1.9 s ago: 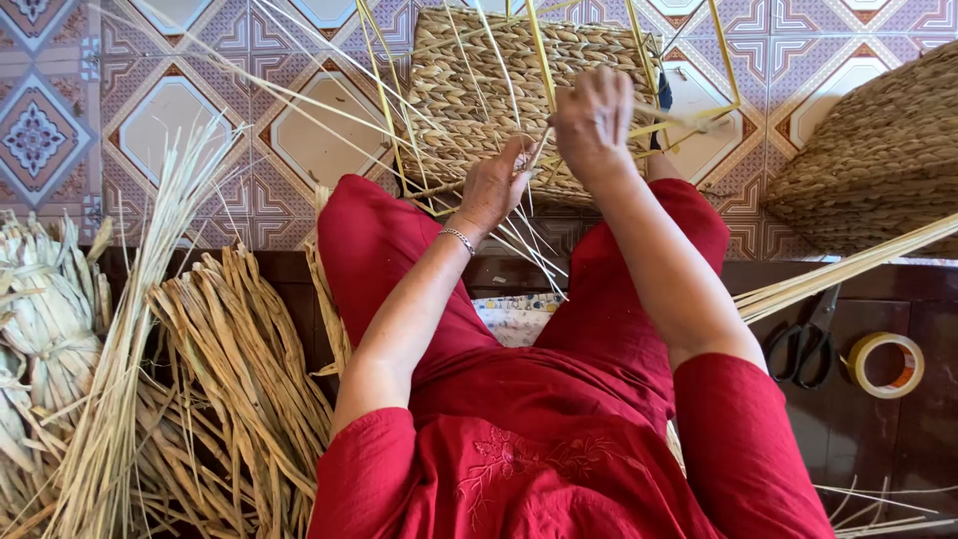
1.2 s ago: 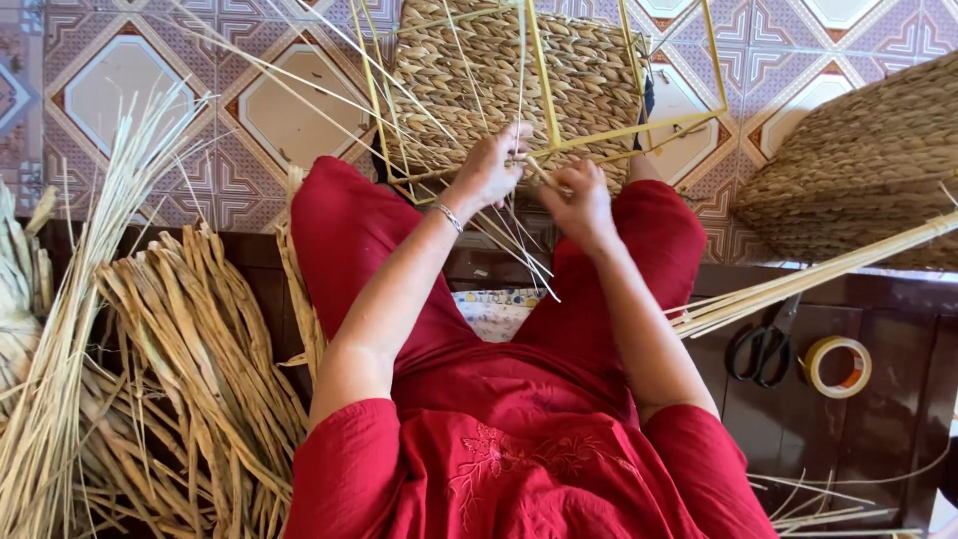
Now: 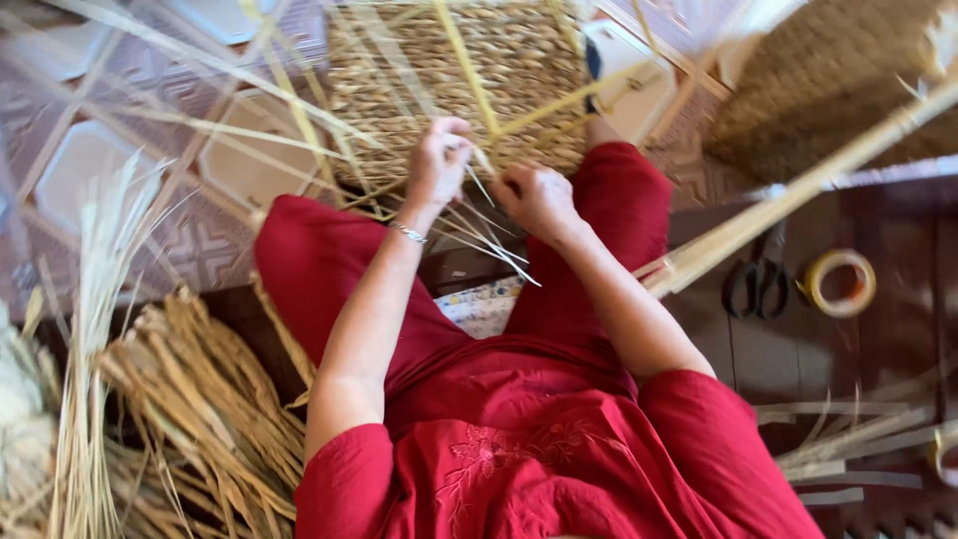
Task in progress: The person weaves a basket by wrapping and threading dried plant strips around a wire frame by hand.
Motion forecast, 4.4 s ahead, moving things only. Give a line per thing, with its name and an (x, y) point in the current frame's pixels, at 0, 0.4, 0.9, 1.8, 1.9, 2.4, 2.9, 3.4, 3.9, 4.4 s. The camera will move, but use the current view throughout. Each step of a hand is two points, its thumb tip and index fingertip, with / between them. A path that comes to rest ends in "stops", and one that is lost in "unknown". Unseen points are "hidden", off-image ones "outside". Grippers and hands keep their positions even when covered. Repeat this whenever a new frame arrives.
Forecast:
yellow wire basket frame: (461, 72) (412, 74) (426, 62) (448, 73) (448, 73) (459, 83) (450, 82) (453, 79) (444, 80) (452, 86)
tied bundle of thin pale sticks: (808, 187) (808, 187) (797, 186) (778, 198) stops
flat dried plant strip: (486, 165) (478, 167) (485, 169) (497, 168) (497, 168) (496, 168) (489, 177) (530, 166) (454, 72) (429, 71)
thin pale stick: hidden hidden hidden (698, 194) (675, 178) (172, 123) (419, 79) (421, 86) (408, 100) (392, 98)
left hand: (469, 149)/(464, 133) (449, 142)/(446, 130) (453, 146)/(451, 140) (557, 250)/(561, 243) (523, 240)/(529, 240) (322, 183)/(309, 165) (439, 102)/(443, 103) (457, 131)/(453, 129) (461, 144)/(466, 139) (469, 148)/(466, 150)
right hand: (495, 183)/(502, 182) (723, 187)/(741, 206) (718, 209)/(721, 234) (428, 344)/(429, 347) (436, 340)/(433, 335) (498, 181)/(497, 152) (499, 191)/(510, 183) (521, 91)/(514, 116) (487, 100)/(479, 126) (478, 177)/(484, 171)

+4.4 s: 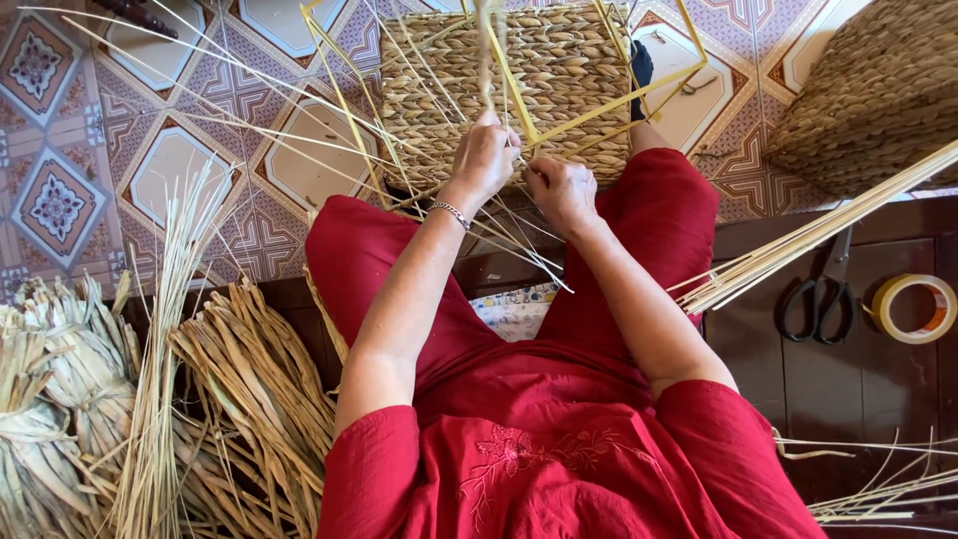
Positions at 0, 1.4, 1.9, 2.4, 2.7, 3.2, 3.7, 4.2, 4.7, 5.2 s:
yellow wire basket frame: (506, 82) (498, 70) (497, 70) (501, 71) (501, 67) (501, 64) (494, 74) (494, 71) (490, 70) (490, 62)
flat dried plant strip: (485, 67) (565, 72) (485, 70) (538, 158) (607, 155) (551, 112) (550, 153) (557, 124) (575, 79) (558, 171)
thin pale stick: (446, 93) (442, 83) (443, 74) (473, 74) (470, 71) (448, 73) (442, 74) (442, 74) (442, 74) hidden
left hand: (518, 144)/(515, 146) (505, 147)/(508, 135) (512, 138)/(514, 134) (523, 147)/(513, 130) (525, 146)/(516, 126) (530, 144)/(537, 121) (531, 146)/(544, 131) (531, 146)/(520, 117) (529, 150)/(538, 127) (511, 154)/(521, 151)
right hand: (525, 174)/(531, 168) (508, 97)/(518, 104) (502, 59)/(511, 43) (538, 175)/(545, 151) (561, 143)/(563, 135) (554, 96)/(565, 90) (548, 164)/(557, 145) (562, 108)/(570, 109) (570, 104)/(580, 80) (904, 209)/(944, 208)

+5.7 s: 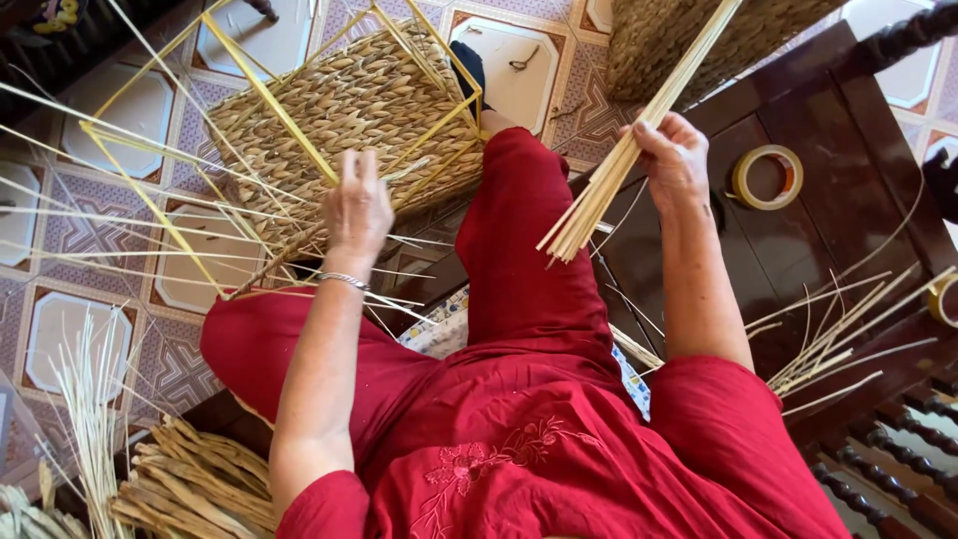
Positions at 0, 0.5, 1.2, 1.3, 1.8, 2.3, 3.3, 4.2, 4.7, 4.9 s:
tied bundle of thin pale sticks: (651, 120) (553, 83) (696, 34) (715, 26) outside (675, 152) stops
flat dried plant strip: (407, 168) (395, 167) (395, 167) (395, 167) (395, 167) (395, 167) (384, 204) (386, 139) (382, 150) (388, 147)
thin pale stick: hidden hidden (491, 125) (518, 116) (298, 122) (290, 147) (315, 130) stops
left hand: (386, 180)/(379, 165) (487, 193)/(486, 184) (341, 275)/(360, 270) (336, 298)/(354, 293) (332, 292)/(329, 278) (351, 205)/(333, 192) (350, 177)/(351, 174) (365, 187)/(368, 183) (359, 177)/(361, 180) (359, 178)/(357, 180)
right hand: (640, 124)/(641, 120) (549, 76)/(554, 68) outside outside outside (384, 235)/(379, 237) (388, 217)/(389, 212) (375, 185)/(372, 159) (378, 188)/(367, 159) (379, 192)/(372, 157)

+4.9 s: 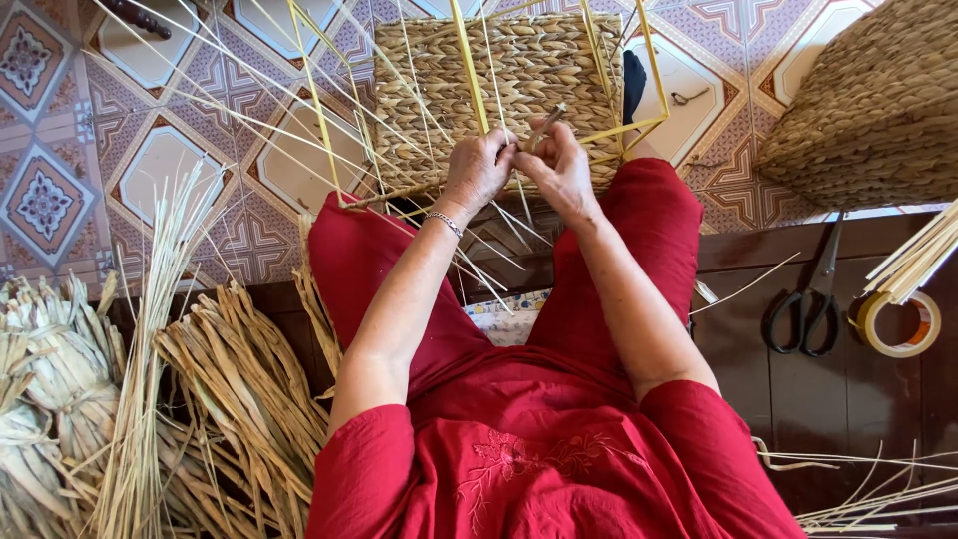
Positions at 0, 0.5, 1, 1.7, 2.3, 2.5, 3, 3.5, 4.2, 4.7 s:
flat dried plant strip: (545, 126) (546, 150) (541, 170) (540, 114) (527, 174) (529, 173) (512, 190) (542, 197) (541, 186) (544, 131)
left hand: (514, 143)/(511, 144) (518, 144)/(512, 148) (514, 142)/(513, 149) (514, 142)/(515, 138) (519, 157)/(517, 162) (514, 163)/(513, 165) (510, 162)/(518, 151) (511, 164)/(518, 159) (511, 173)/(523, 151) (528, 166)/(519, 145)
right hand: (527, 164)/(535, 129) (545, 155)/(544, 138) (564, 182)/(557, 155) (551, 183)/(554, 177) (521, 177)/(526, 168) (520, 177)/(526, 169) (507, 198)/(513, 181) (508, 182)/(507, 179) (531, 202)/(527, 210) (569, 126)/(555, 138)

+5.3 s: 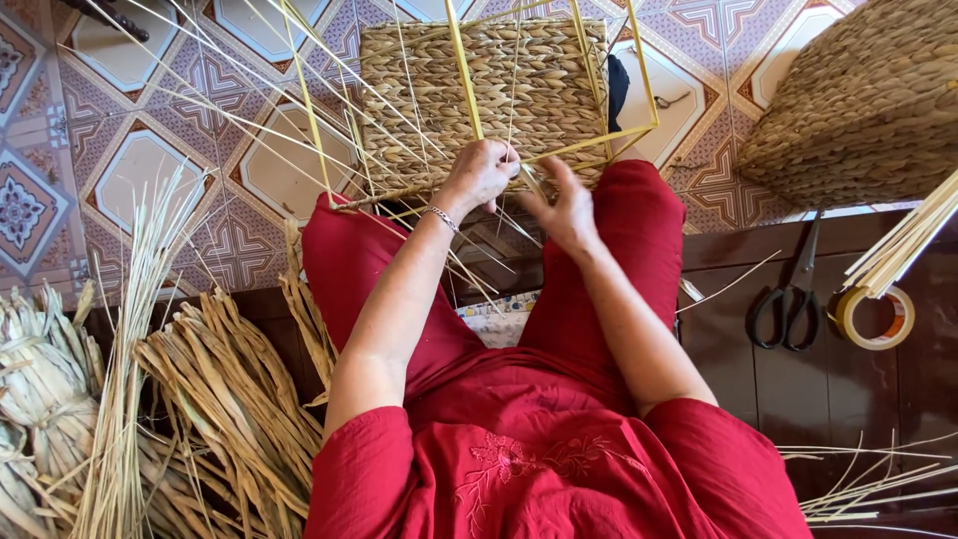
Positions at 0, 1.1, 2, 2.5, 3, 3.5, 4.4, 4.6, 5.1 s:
tied bundle of thin pale sticks: (906, 240) (906, 240) (906, 240) outside outside outside (916, 202) (937, 175) outside
flat dried plant strip: (531, 180) (531, 168) (539, 181) (543, 183) (544, 182) (522, 160) stops
thin pale stick: (513, 82) (513, 85) (420, 28) (454, 37) (454, 20) (450, 41) (459, 51) (459, 51) hidden
thin pale stick: hidden hidden hidden hidden (836, 208) (783, 209) (801, 206) (770, 178) (305, 18)
left hand: (517, 165)/(519, 169) (520, 168)/(524, 170) (514, 161)/(518, 141) (517, 164)/(518, 148) (518, 157)/(511, 134) (500, 152)/(469, 103) (698, 239)/(692, 243) (599, 246)/(592, 245) (432, 116)/(422, 117)
right hand: (527, 191)/(544, 164) (544, 163)/(554, 167) (862, 203)/(867, 211) (868, 221)/(879, 240) (701, 267)/(693, 276) (636, 268)/(630, 279) (828, 230)/(836, 221) (864, 196)/(857, 192) (906, 165)/(909, 158)

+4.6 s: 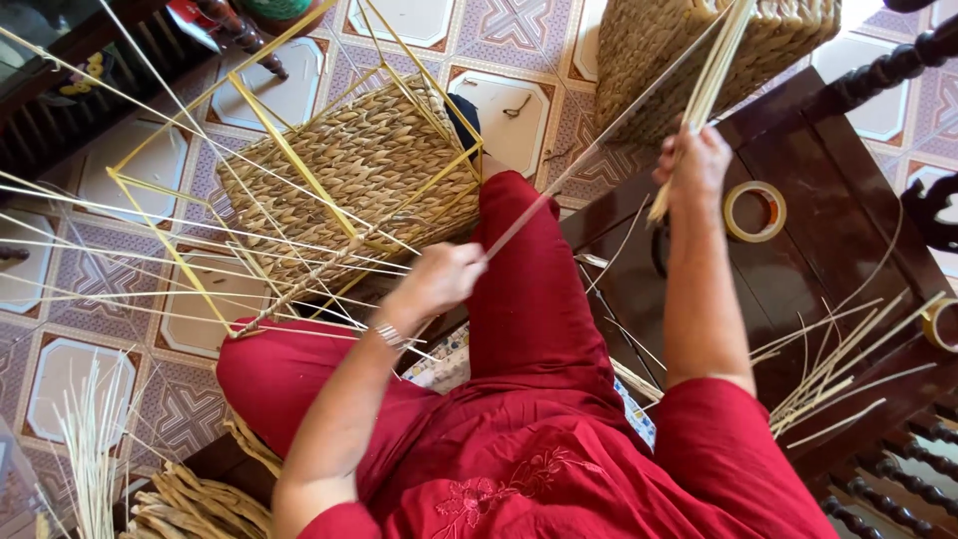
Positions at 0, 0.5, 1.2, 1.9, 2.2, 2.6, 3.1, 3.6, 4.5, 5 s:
yellow wire basket frame: (299, 168) (299, 168) (305, 188) (308, 185) (310, 187) (308, 183) stops
tied bundle of thin pale sticks: (707, 93) (725, 70) (668, 144) stops
flat dried plant strip: (395, 222) (395, 222) (395, 224) (387, 204) (386, 203) (385, 183) (400, 224) (398, 227) (402, 221) (395, 212)
thin pale stick: (591, 147) (68, 211) (321, 159) (335, 167) (330, 174) (322, 166) (353, 154) (326, 172) (329, 172) (295, 180)
left hand: (485, 261)/(481, 262) (239, 234)/(228, 240) (355, 193)/(359, 193) (378, 205)/(380, 205) (389, 212)/(383, 209) (389, 210)/(386, 204) (392, 213)/(393, 217) (392, 211)/(394, 209) (395, 212)/(398, 207) (400, 220)/(392, 208)
right hand: (684, 124)/(678, 123) (697, 88)/(696, 82) (405, 229)/(407, 225) (389, 206)/(394, 205) (386, 198)/(388, 197) (408, 230)/(401, 217) (411, 227)/(410, 221) (401, 233)/(405, 229) (417, 223)/(415, 220) (413, 207)/(400, 199)

